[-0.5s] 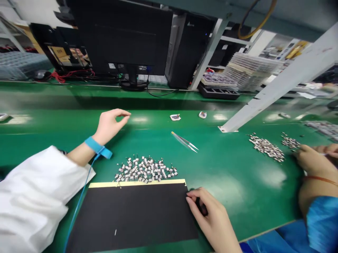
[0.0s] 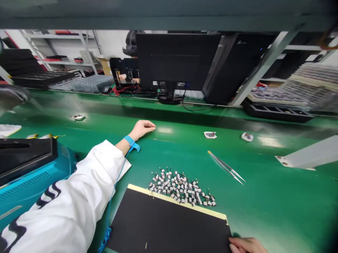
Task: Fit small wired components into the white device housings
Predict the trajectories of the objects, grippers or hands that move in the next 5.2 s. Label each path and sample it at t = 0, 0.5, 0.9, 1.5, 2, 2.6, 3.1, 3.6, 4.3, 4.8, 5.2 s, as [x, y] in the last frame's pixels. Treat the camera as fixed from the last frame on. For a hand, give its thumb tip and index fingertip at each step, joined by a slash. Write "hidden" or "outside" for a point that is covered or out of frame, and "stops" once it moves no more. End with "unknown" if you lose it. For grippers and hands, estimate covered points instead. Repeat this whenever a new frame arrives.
white device housing: [210, 135] [210, 135] [210, 135] [210, 135] [201, 132] [197, 152] [197, 156] [199, 155] [201, 156] [205, 160] [205, 161]
small black stick tool: outside outside [277, 227] hidden hidden hidden hidden hidden [204, 159] stops
left hand: [158, 128]/[157, 128] [186, 169]/[191, 170] [188, 166]/[190, 165] [182, 176]/[187, 175] [178, 173]/[182, 170] [175, 162]/[177, 165] [177, 163]/[182, 164] [181, 157]/[183, 159] [195, 161]/[194, 163] [195, 163]/[197, 163] [194, 165]/[195, 164]

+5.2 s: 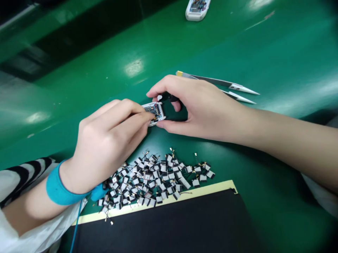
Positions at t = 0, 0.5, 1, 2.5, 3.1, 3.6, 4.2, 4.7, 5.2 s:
white device housing: [154, 113] [154, 113] [155, 114] [149, 116] [149, 116] [149, 117] [145, 113] [146, 127] [141, 124]
small black stick tool: [168, 98] [168, 97] [168, 97] [173, 95] [160, 109] [158, 108] [161, 86] hidden hidden
left hand: [150, 124]/[153, 119] [150, 124]/[156, 118] [150, 122]/[157, 117] [149, 122]/[154, 122] [147, 121]/[148, 128] [146, 121]/[149, 126] [148, 124]/[152, 116] [143, 135]/[151, 80] [151, 137]/[148, 82]
right hand: [158, 122]/[151, 103] [158, 123]/[152, 104] [160, 123]/[153, 103] [168, 106]/[174, 99] [156, 114]/[164, 117] [152, 112]/[167, 118] [161, 87]/[171, 91] [155, 129]/[158, 124] [155, 120]/[155, 120]

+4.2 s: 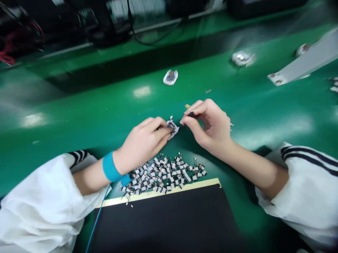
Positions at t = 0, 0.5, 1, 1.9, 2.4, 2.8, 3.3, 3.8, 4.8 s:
white device housing: [172, 129] [173, 136] [171, 132] [170, 131] [169, 127] [168, 126] [165, 127] [163, 128] [167, 128]
left hand: [172, 136]/[173, 131] [165, 142]/[179, 113] [170, 145]/[177, 113] [168, 142]/[170, 109] [168, 139]/[166, 107] [168, 137]/[165, 107] [168, 138]/[167, 112] [168, 138]/[167, 112] [168, 140]/[168, 116]
right hand: [186, 118]/[192, 122] [174, 140]/[175, 137] [175, 134]/[174, 134] [174, 125]/[167, 127] [166, 122]/[166, 123] [166, 120]/[167, 123] [164, 123]/[171, 126] [168, 125]/[172, 128] [163, 125]/[157, 125]

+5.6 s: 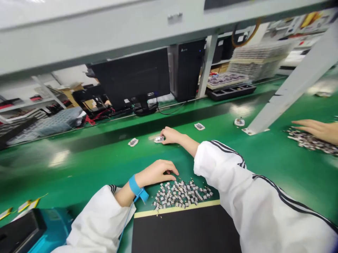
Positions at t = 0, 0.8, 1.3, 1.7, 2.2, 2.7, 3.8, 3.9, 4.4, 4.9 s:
white device housing: [159, 139] [183, 162] [187, 160] [188, 160] [188, 163] [189, 163] [189, 163] [189, 163] [187, 161] [183, 163]
small black stick tool: hidden [190, 163] [190, 164] [191, 164] [192, 164] [192, 164] [192, 164] [192, 164] [196, 158] [192, 161]
left hand: [176, 177]/[178, 174] [180, 170]/[181, 169] [184, 165]/[184, 166] [183, 166]/[185, 166] [183, 170]/[185, 167] [183, 169]/[186, 166] [183, 169]/[186, 166] stops
right hand: [161, 140]/[161, 137] [186, 162]/[184, 163] [185, 169]/[182, 159] [185, 167]/[182, 160] [185, 170]/[182, 161] [185, 171]/[182, 161] [185, 171]/[183, 162] [185, 170]/[184, 162] [195, 160]/[190, 161] [191, 163]/[192, 162]

